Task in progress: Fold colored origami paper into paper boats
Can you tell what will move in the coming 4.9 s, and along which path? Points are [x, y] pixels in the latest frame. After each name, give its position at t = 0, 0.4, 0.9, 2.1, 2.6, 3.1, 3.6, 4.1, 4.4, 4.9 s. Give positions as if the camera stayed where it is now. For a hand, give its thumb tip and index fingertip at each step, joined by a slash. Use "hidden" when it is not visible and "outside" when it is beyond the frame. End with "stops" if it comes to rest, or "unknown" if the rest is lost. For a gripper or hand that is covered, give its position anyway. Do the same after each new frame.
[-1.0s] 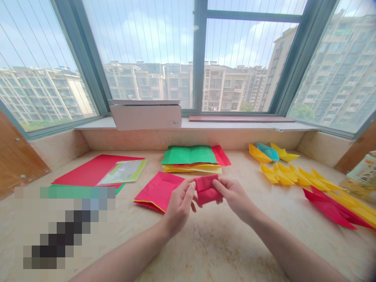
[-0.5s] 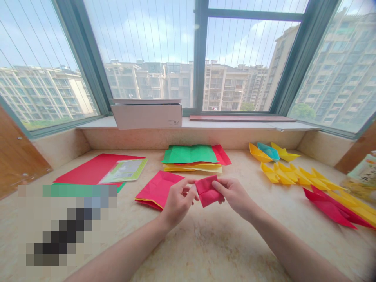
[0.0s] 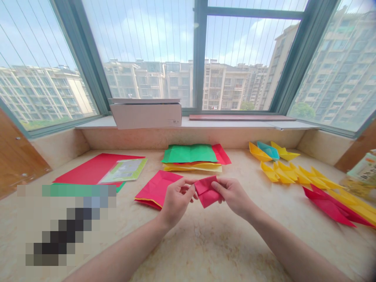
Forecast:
folded red origami paper: [207, 191] [206, 193] [202, 184] [203, 193] [209, 188] [210, 184] [210, 187] stops
left hand: [197, 186]/[199, 183] [201, 186]/[202, 185] [199, 181]/[197, 180] [204, 192]/[202, 209] [197, 191]/[201, 191] [200, 192]/[201, 185] [201, 195]/[200, 203] [200, 193]/[202, 200] stops
right hand: [210, 182]/[209, 191] [210, 184]/[207, 190] [209, 186]/[202, 189] [199, 199]/[195, 203] [208, 190]/[205, 193] [210, 187]/[208, 190] stops

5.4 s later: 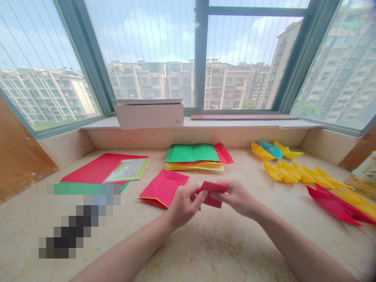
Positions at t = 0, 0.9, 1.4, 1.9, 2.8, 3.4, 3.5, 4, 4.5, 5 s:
folded red origami paper: [213, 193] [208, 190] [207, 189] [208, 189] [206, 188] [205, 198] [206, 198] [208, 193] [207, 186] [208, 187]
left hand: [208, 192]/[208, 200] [203, 183]/[206, 184] [208, 188]/[208, 194] [213, 195]/[213, 198] [213, 194]/[211, 198] [210, 200]/[212, 207] [212, 202]/[213, 208] [215, 197]/[213, 207] [205, 184]/[203, 204] [202, 182]/[205, 200]
right hand: [211, 193]/[209, 196] [219, 189]/[210, 190] [214, 185]/[209, 184] [212, 184]/[212, 193] [214, 182]/[213, 194] [208, 189]/[209, 204] [208, 190]/[211, 205] [215, 185]/[212, 199] [213, 181]/[208, 187] [213, 182]/[210, 194]

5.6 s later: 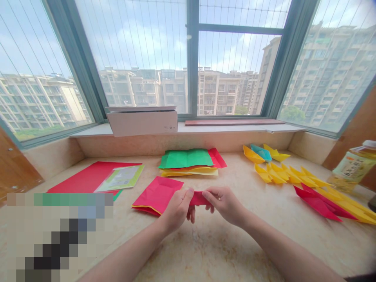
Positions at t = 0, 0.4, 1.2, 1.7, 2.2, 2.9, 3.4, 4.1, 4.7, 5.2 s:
folded red origami paper: [199, 198] [200, 195] [201, 190] [202, 190] [199, 190] [198, 189] [200, 188] [199, 193] [202, 195] [202, 198]
left hand: [195, 187]/[201, 210] [201, 194]/[199, 210] [198, 193]/[200, 204] [200, 196]/[198, 182] [197, 192]/[195, 186] [190, 180]/[191, 186] [196, 186]/[198, 191] [195, 189]/[196, 196] [198, 193]/[197, 201] [198, 196]/[197, 204]
right hand: [203, 192]/[203, 204] [206, 188]/[205, 199] [207, 190]/[208, 209] [204, 192]/[207, 210] [204, 194]/[200, 185] [206, 187]/[201, 188] [209, 187]/[206, 174] [204, 194]/[199, 180] [205, 188]/[198, 184] [209, 185]/[204, 191]

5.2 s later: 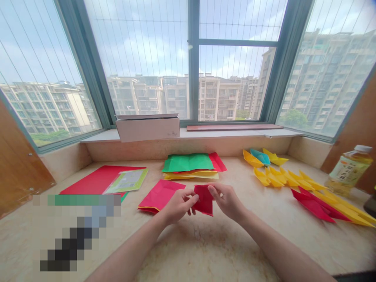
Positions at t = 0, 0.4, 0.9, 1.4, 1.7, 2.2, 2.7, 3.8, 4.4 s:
folded red origami paper: [203, 199] [197, 183] [198, 184] [199, 184] [205, 186] [199, 204] [198, 198] [193, 181] [194, 185]
left hand: [200, 197]/[199, 204] [190, 190]/[195, 183] [186, 187]/[193, 180] [190, 186]/[185, 171] [198, 194]/[196, 179] [198, 190]/[200, 191] [196, 187]/[198, 187] [186, 181]/[186, 182] [186, 181]/[187, 181]
right hand: [209, 187]/[206, 193] [209, 187]/[207, 193] [211, 185]/[210, 193] [217, 181]/[216, 189] [222, 174]/[218, 179] [212, 186]/[211, 191] [207, 191]/[205, 179] [208, 188]/[204, 190] [203, 204]/[198, 190]

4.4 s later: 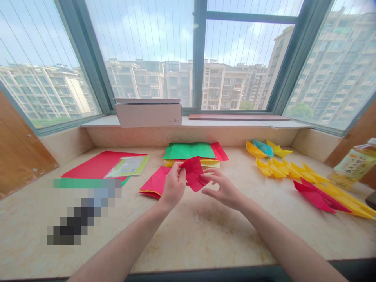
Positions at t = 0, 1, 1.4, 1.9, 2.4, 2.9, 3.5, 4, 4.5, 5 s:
folded red origami paper: [194, 172] [205, 177] [204, 186] [196, 176] [201, 184] stops
left hand: [186, 168]/[188, 168] [196, 175]/[198, 174] [207, 187]/[207, 180] [197, 174]/[196, 178] [200, 180]/[199, 185] [203, 185]/[202, 188] [200, 177]/[201, 178] [202, 179]/[202, 180] [205, 184]/[203, 184] [202, 179]/[201, 182]
right hand: [203, 191]/[199, 177] [217, 165]/[215, 172] [214, 170]/[213, 176] [215, 169]/[211, 167] [207, 180]/[202, 179] [208, 178]/[206, 180] [208, 180]/[204, 171] [208, 178]/[205, 172] [207, 180]/[205, 180] [206, 181]/[203, 177]

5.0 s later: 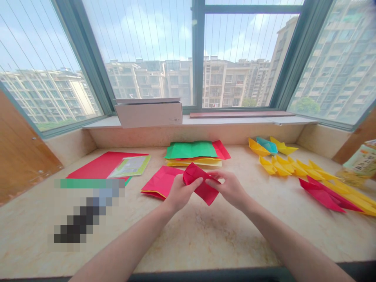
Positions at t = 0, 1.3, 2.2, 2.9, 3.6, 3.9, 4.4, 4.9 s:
folded red origami paper: [202, 183] [206, 184] [198, 182] [199, 181] [196, 177] [196, 176] [200, 179] [199, 184]
left hand: [203, 178]/[203, 181] [204, 180]/[201, 179] [200, 178]/[202, 175] [203, 180]/[203, 175] [197, 171]/[197, 170] [197, 171]/[197, 171] [202, 178]/[202, 175] [203, 183]/[206, 181]
right hand: [207, 180]/[205, 176] [208, 178]/[208, 182] [210, 179]/[208, 170] [214, 177]/[210, 172] [211, 179]/[211, 183] [212, 178]/[210, 178] [210, 174]/[210, 173] [210, 177]/[209, 174]

